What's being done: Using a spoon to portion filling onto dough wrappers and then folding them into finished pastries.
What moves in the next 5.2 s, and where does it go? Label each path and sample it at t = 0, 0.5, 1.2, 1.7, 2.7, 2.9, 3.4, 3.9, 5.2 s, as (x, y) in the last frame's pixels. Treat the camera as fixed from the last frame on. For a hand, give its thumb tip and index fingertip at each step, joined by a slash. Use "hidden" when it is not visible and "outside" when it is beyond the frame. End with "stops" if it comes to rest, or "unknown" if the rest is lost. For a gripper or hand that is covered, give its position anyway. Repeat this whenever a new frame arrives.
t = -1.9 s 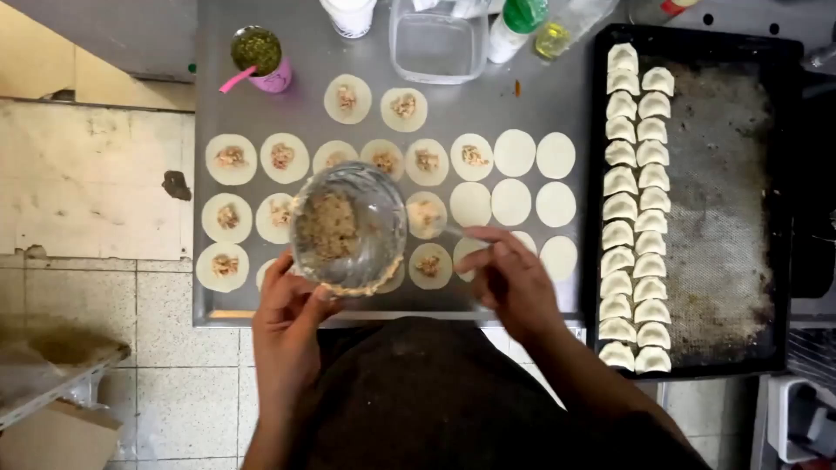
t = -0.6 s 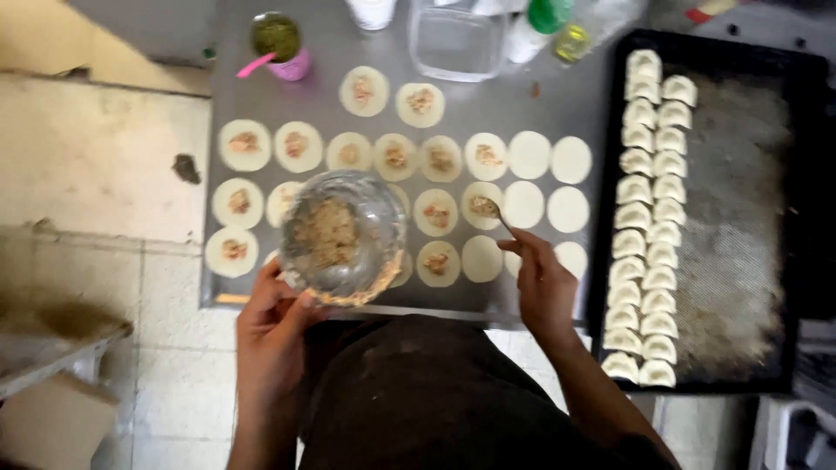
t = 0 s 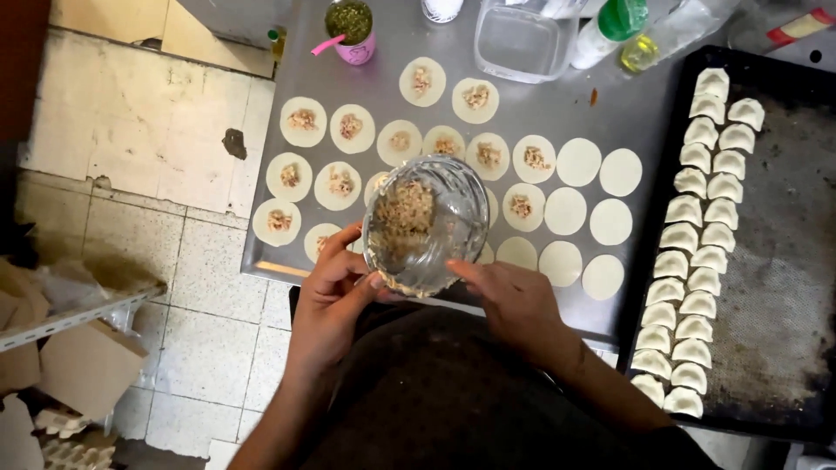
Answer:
glass bowl of filling: (426, 226) (434, 215) (438, 223) (401, 223) (392, 233) (391, 237) (404, 244) (438, 258) (469, 227)
metal spoon: (444, 251) (469, 244) (490, 243) (560, 212) (564, 230) (573, 235) (548, 270) (483, 280) (474, 270)
left hand: (379, 276)/(373, 285) (389, 264)/(378, 279) (395, 265)/(394, 276) (362, 268)/(355, 282) (352, 273)/(348, 261) (351, 279)/(342, 294) (360, 285)/(356, 295) (393, 297)/(377, 310) (427, 268)/(416, 281)
right hand: (471, 279)/(449, 257) (510, 256)/(487, 242) (538, 252)/(513, 247) (583, 234)/(574, 220) (592, 246)/(581, 238) (608, 245)/(585, 239) (564, 292)/(560, 278) (521, 303)/(503, 288) (522, 269)/(498, 265)

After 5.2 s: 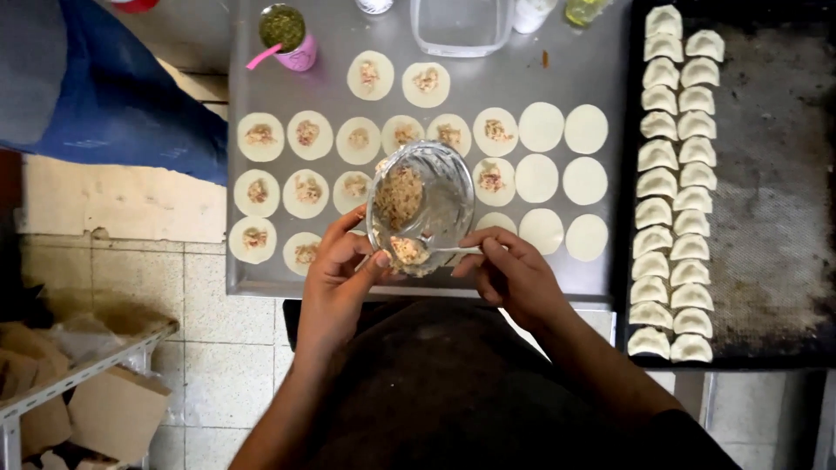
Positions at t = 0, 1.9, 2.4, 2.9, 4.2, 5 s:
glass bowl of filling: (421, 206) (325, 205) outside (285, 176) (331, 244) (390, 218)
metal spoon: (441, 249) hidden hidden (507, 224) (512, 236) (408, 246)
left hand: (386, 255)/(379, 269) (288, 264)/(291, 267) outside (273, 252)/(268, 264) (289, 295)/(288, 298) (345, 277)/(337, 289)

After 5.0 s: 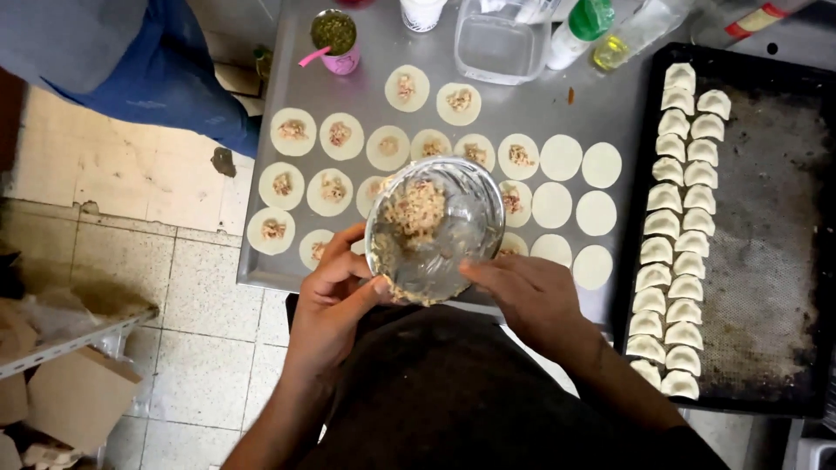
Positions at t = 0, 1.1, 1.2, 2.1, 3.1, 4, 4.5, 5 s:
glass bowl of filling: (435, 228) (440, 204) (442, 204) (400, 212) (377, 237) (389, 238) (357, 219) (337, 217)
metal spoon: (451, 257) (448, 246) (456, 242) (533, 265) (430, 244) (411, 258) (393, 235) (340, 273)
left hand: (385, 279)/(375, 291) (412, 262)/(398, 275) (412, 261)/(398, 274) (368, 272)/(360, 283) (339, 265)/(336, 282) (352, 257)/(337, 278) (326, 244)/(314, 271) (309, 256)/(306, 248)
right hand: (476, 278)/(462, 266) (492, 269)/(470, 256) (502, 264)/(481, 254) (552, 298)/(546, 283) (468, 264)/(449, 242) (429, 270)/(418, 239) (416, 291)/(398, 229) (423, 281)/(386, 275)

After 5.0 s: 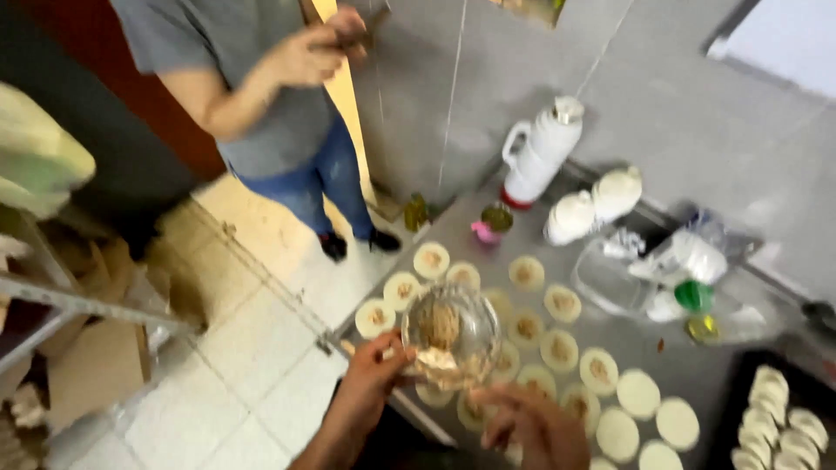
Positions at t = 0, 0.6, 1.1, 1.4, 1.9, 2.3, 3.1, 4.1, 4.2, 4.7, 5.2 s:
glass bowl of filling: (451, 336) (431, 350) (456, 317) (478, 327) (477, 322) (488, 313) (501, 347) (462, 338) (459, 341) (462, 348) (491, 350)
metal spoon: (457, 375) (484, 350) (508, 328) (507, 346) (477, 368) (479, 363) (509, 358) (662, 416) (662, 411) (681, 416) (668, 408)
left hand: (416, 352)/(413, 346) (398, 372)/(404, 358) (413, 352)/(399, 365) (429, 364)/(418, 371) (432, 358)/(422, 367) (443, 356)/(442, 363) (468, 378)/(460, 385) (416, 357)/(408, 361) (413, 362)/(404, 368) (416, 366)/(406, 374) (447, 370)/(441, 374)

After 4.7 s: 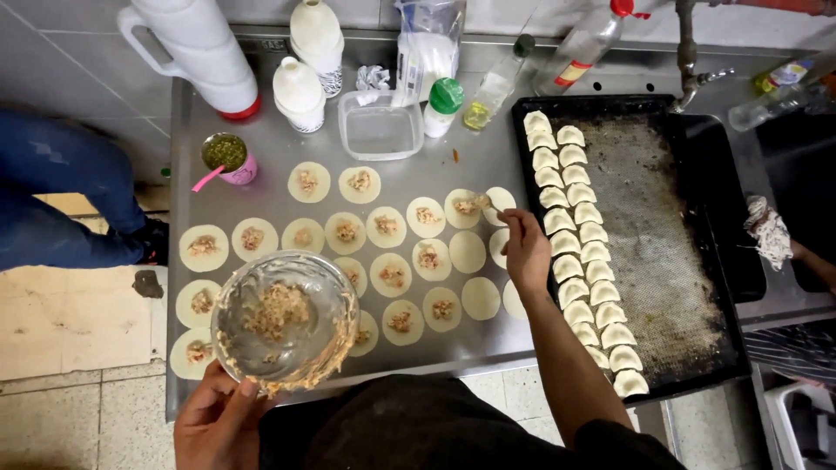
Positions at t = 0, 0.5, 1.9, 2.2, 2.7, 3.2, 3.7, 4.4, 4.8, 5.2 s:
glass bowl of filling: (285, 321) (301, 311) (341, 285) (341, 285) (303, 311) (281, 322) (288, 322) (284, 340) (289, 339) (291, 338)
metal spoon: (494, 209) (475, 220) (351, 331) (365, 315) (500, 248) (482, 259) (472, 246) (476, 246) stops
left hand: (251, 382)/(246, 399) (272, 368)/(270, 378) (320, 343)/(321, 356) (327, 343)/(325, 350) (278, 364)/(276, 378) (256, 382)/(252, 399) (264, 383)/(255, 393) (262, 389)/(262, 405) (264, 389)/(263, 405) (263, 399)/(253, 407)
right hand: (512, 219)/(504, 215) (508, 234)/(498, 230) (403, 348)/(373, 336) (407, 317)/(382, 315) (528, 273)/(517, 258) (499, 279)/(489, 264) (494, 277)/(476, 245) (509, 278)/(474, 241) stops

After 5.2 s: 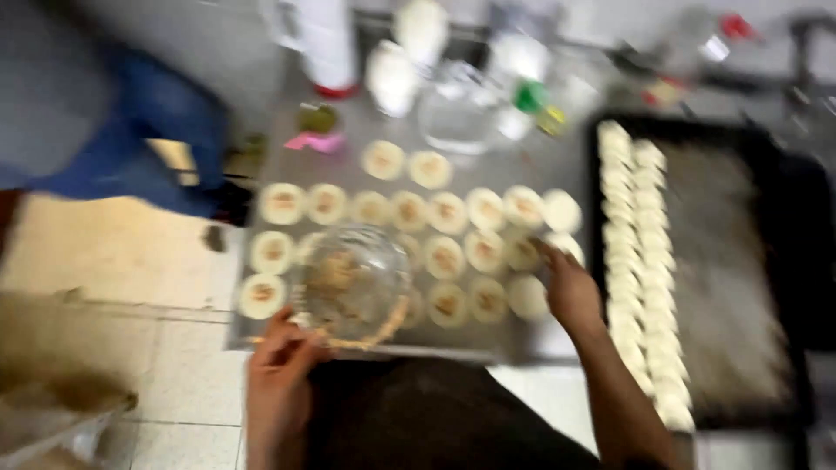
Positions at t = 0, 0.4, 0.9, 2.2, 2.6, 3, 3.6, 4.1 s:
glass bowl of filling: (353, 287) (352, 281) (359, 282) (362, 283) (364, 284) (362, 283) (408, 275) (405, 275)
metal spoon: (537, 245) (532, 245) (534, 244) (540, 233) (533, 228) (541, 223) (428, 257) (422, 253)
left hand: (320, 336)/(311, 340) (318, 331)/(315, 344) (326, 330)/(322, 344) (330, 331)/(324, 346) (331, 330)/(325, 346) (328, 331)/(323, 345) (372, 320)/(361, 333) (367, 322)/(355, 336)
right hand: (555, 276)/(535, 238) (560, 275)/(533, 245) (551, 268)/(535, 244) (546, 256)/(536, 244) (530, 253)/(530, 248) (546, 247)/(538, 231) (463, 275)/(445, 261) (462, 275)/(440, 266)

